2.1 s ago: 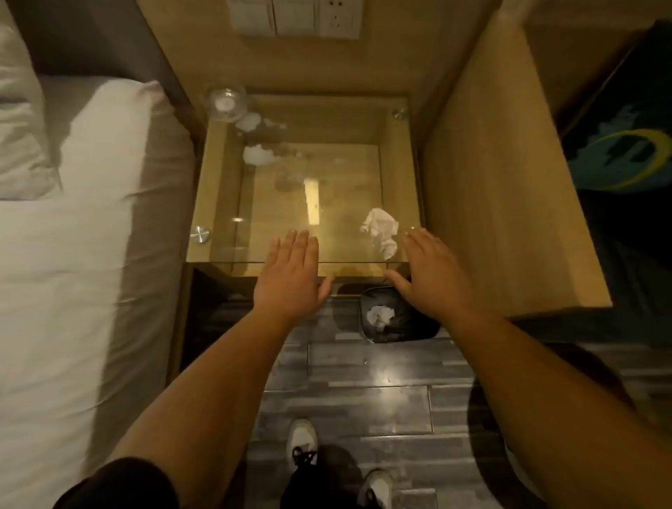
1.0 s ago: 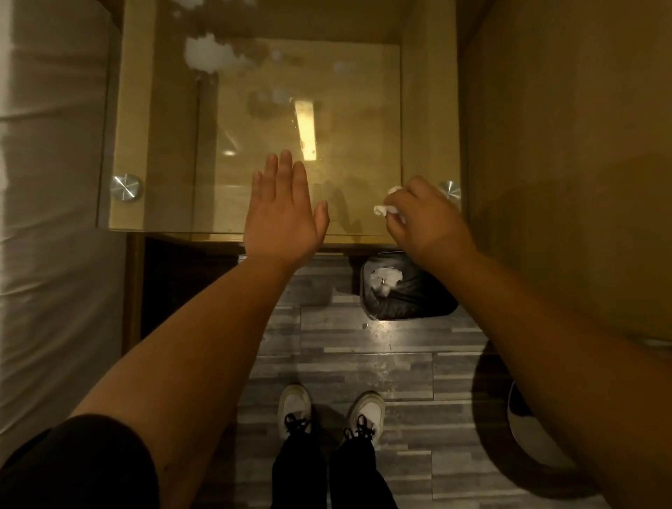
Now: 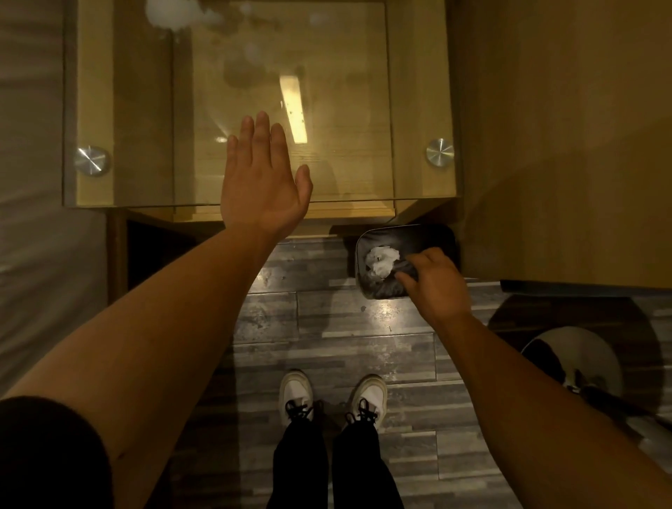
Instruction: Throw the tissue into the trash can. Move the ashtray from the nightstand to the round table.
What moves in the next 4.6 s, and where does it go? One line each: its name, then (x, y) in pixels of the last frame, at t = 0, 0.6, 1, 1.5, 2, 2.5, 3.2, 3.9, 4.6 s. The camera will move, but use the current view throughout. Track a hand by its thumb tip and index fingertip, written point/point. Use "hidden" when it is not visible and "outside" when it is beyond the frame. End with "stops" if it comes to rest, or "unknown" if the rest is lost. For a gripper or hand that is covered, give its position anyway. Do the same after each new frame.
round clear glass ashtray: outside outside outside outside outside outside outside outside (578, 310)
left hand: (302, 162)/(271, 123) (305, 173)/(270, 130) (260, 167)/(205, 106) (169, 91)/(113, 39) outside outside outside (266, 6)/outside (526, 362)/(584, 237)
right hand: (399, 274)/(407, 259) (382, 234)/(387, 235) (340, 167)/(358, 112) (252, 74)/(275, 5) outside outside outside outside (515, 352)/(665, 303)

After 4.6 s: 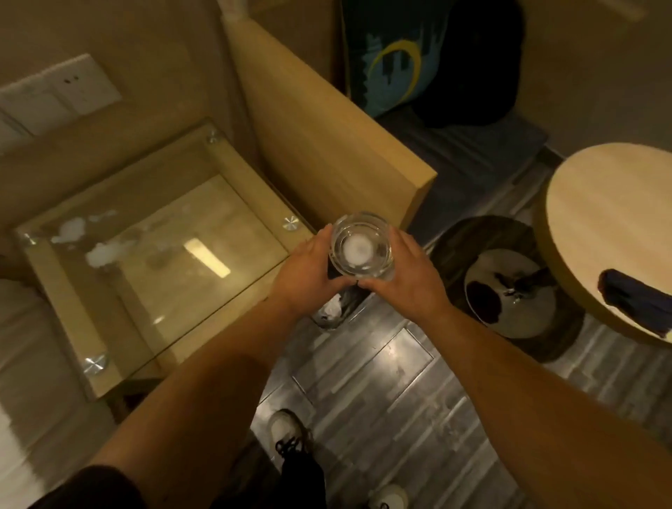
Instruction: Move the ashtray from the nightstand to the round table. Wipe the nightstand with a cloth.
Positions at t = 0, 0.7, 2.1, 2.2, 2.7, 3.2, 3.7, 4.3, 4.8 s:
round clear glass ashtray: (361, 246) (589, 259) (629, 239) (627, 239) (621, 238) stops
dark blue folded cloth: (638, 301) (638, 301) (638, 301) (638, 301) (638, 301) (638, 301) (638, 304) (546, 323) (339, 322)
left hand: (360, 279)/(337, 221) (589, 281)/(584, 221) (638, 249)/(642, 206) (635, 249)/(637, 205) (629, 251)/(633, 205) outside (657, 336)/(655, 292) (535, 329)/(551, 305) (321, 331)/(326, 288)
right hand: (354, 279)/(386, 221) (588, 281)/(640, 247) (637, 251)/outside (635, 251)/outside (639, 259)/outside outside outside (606, 315)/(614, 297) (389, 303)/(399, 268)

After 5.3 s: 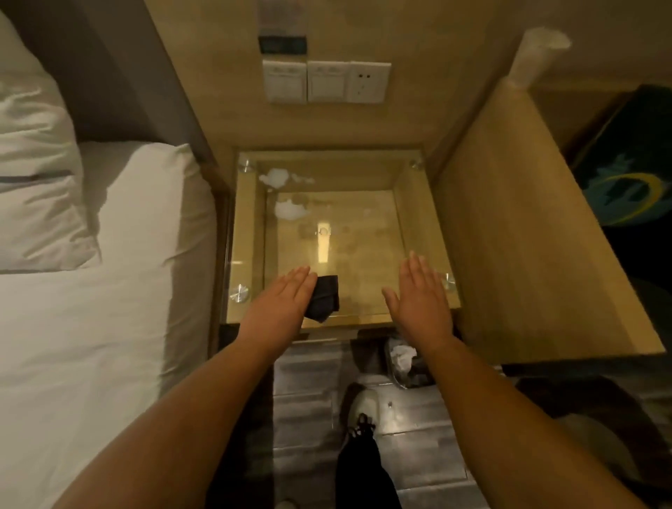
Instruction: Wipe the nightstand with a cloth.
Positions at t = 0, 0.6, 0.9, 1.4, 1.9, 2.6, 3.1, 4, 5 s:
dark blue folded cloth: (320, 297) (292, 228) (274, 200) (263, 155) (264, 154) (266, 290) (266, 321) (305, 192) (315, 309)
left hand: (295, 314)/(311, 270) (276, 234)/(282, 205) (262, 210)/(263, 185) (263, 158)/(265, 142) (275, 165)/(268, 147) (290, 310)/(277, 285) (261, 333)/(273, 308) (302, 199)/(315, 178) (311, 315)/(322, 290)
right hand: (386, 287)/(404, 261) (361, 218)/(373, 200) (363, 220)/(376, 205) (366, 224)/(375, 207) (367, 222)/(376, 207) (366, 221)/(374, 203) (367, 220)/(374, 204) (367, 223)/(373, 206) (390, 233)/(397, 215)

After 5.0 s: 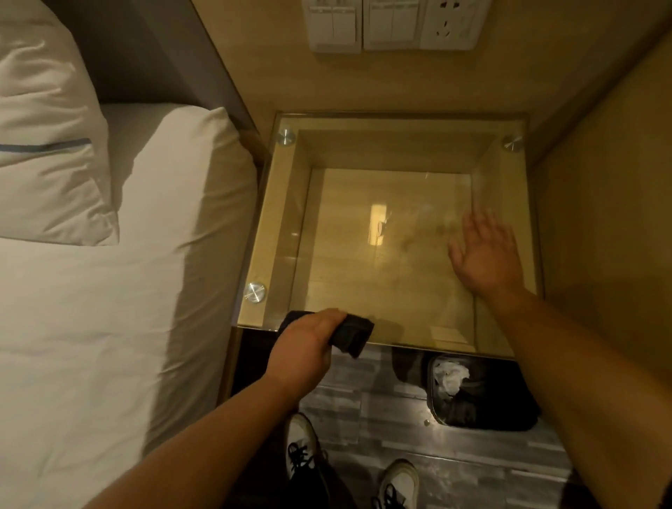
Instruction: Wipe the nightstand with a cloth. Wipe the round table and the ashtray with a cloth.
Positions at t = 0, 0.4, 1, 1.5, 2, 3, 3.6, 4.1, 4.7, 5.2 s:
dark blue folded cloth: (336, 331) (401, 128) (402, 199) (387, 326) (411, 249) (437, 242) (423, 344) (451, 406) outside outside
left hand: (329, 339)/(347, 310) (379, 133)/(393, 114) (405, 216)/(416, 185) (394, 348)/(406, 311) (394, 261)/(402, 244) (442, 260)/(454, 229) (426, 362)/(442, 329) (418, 403)/(449, 368) outside outside
right hand: (453, 241)/(469, 215) (451, 246)/(469, 216) (457, 244)/(469, 216) (475, 254)/(482, 227) (481, 258)/(490, 233) (490, 254)/(494, 235) (484, 323)/(489, 289) (552, 453)/(571, 408) outside outside

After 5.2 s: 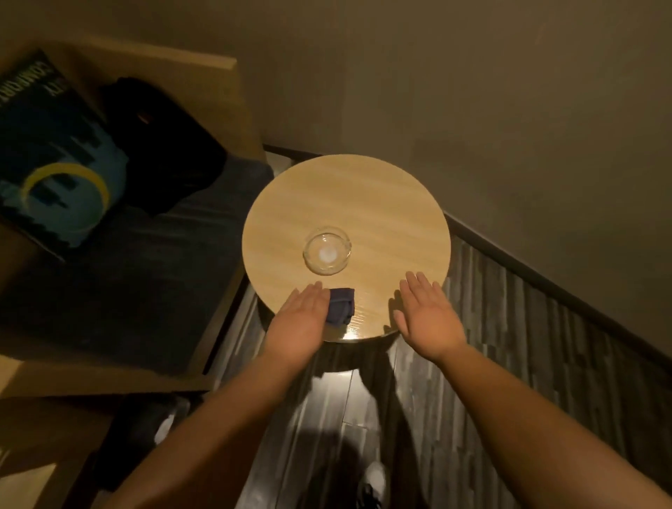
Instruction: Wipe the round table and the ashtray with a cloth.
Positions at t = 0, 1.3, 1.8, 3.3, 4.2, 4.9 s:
round clear glass ashtray: (328, 251) (328, 251) (328, 251) (328, 264) stops
dark blue folded cloth: (337, 305) (370, 282) (369, 283) (332, 266) (323, 273) (327, 276)
left hand: (314, 311)/(324, 277) (315, 269)/(304, 244) (308, 255)/(300, 232) (315, 274)/(315, 240) (317, 277)/(315, 255) (318, 279)/(315, 253)
right hand: (397, 308)/(403, 278) (366, 297)/(361, 272) (367, 299)/(364, 279) (336, 270)/(328, 260) (327, 273)/(323, 268) (328, 275)/(329, 273)

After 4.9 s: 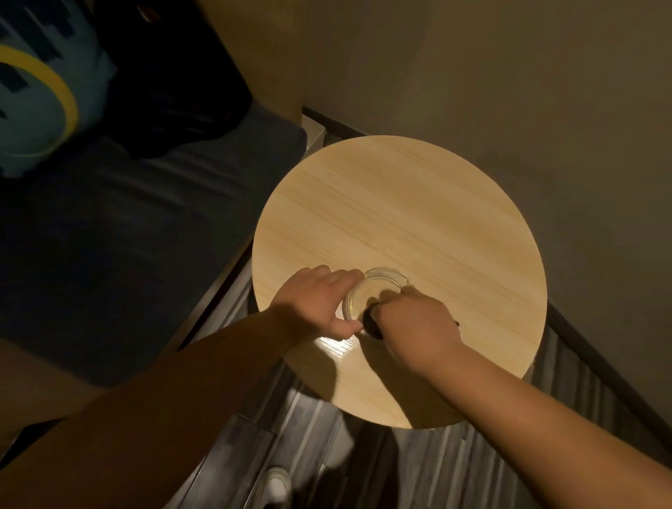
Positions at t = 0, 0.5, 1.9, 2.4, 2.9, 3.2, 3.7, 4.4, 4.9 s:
round clear glass ashtray: (375, 299) (371, 300) (371, 300) (382, 301) (391, 305) (386, 297) (388, 303) (387, 308) (387, 314)
dark blue folded cloth: (374, 320) (370, 286) (367, 289) (426, 320) (426, 291) (426, 295) (420, 281) (416, 289) (412, 287)
left hand: (359, 321)/(360, 278) (358, 319)/(358, 280) (361, 320)/(358, 274) (368, 318)/(358, 276) (372, 296)/(362, 270) (359, 297)/(347, 283) (371, 269)/(359, 258) (373, 289)/(355, 292) (374, 263)/(369, 263)
right hand: (378, 321)/(376, 316) (372, 293)/(373, 285) (371, 305)/(368, 282) (427, 286)/(419, 293) (425, 283)/(422, 285) (425, 280)/(422, 288) (420, 276)/(419, 276) (416, 283)/(414, 285) (408, 281)/(405, 286)

